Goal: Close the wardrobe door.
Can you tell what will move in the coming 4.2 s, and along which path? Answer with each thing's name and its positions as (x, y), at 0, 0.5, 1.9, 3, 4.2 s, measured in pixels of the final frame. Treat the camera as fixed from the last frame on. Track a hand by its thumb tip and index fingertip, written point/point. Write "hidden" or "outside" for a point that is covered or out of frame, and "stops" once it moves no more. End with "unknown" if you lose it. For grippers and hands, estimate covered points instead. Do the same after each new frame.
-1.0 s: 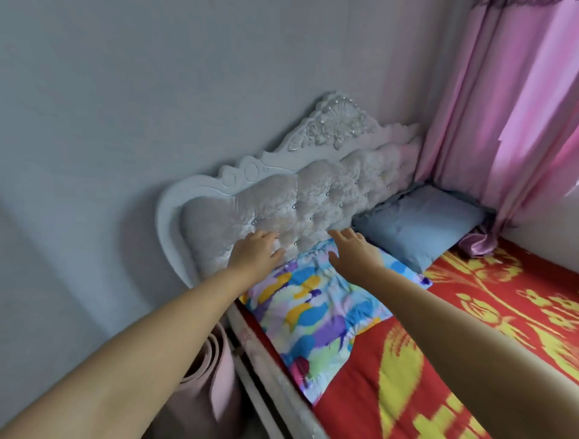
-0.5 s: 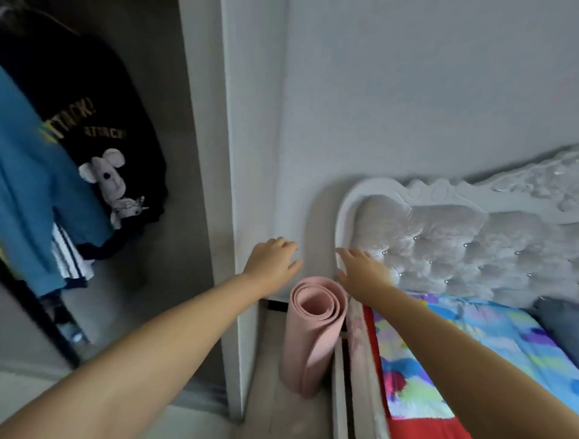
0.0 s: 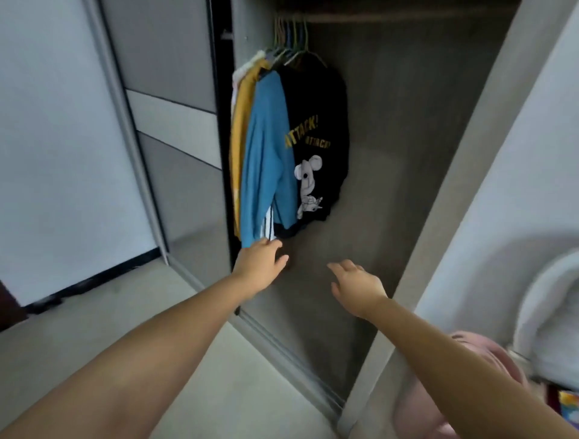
gray sliding wardrobe door with white stripe: (176, 134) (176, 134) (183, 119) (267, 96) (334, 114)
left hand: (286, 256)/(280, 246) (177, 179)/(175, 174) (222, 105)/(225, 85) (282, 154)/(296, 108) (367, 168)/(384, 116)
right hand: (333, 280)/(330, 260) (221, 201)/(223, 189) (227, 132)/(239, 127) (296, 136)/(324, 118) (389, 156)/(436, 161)

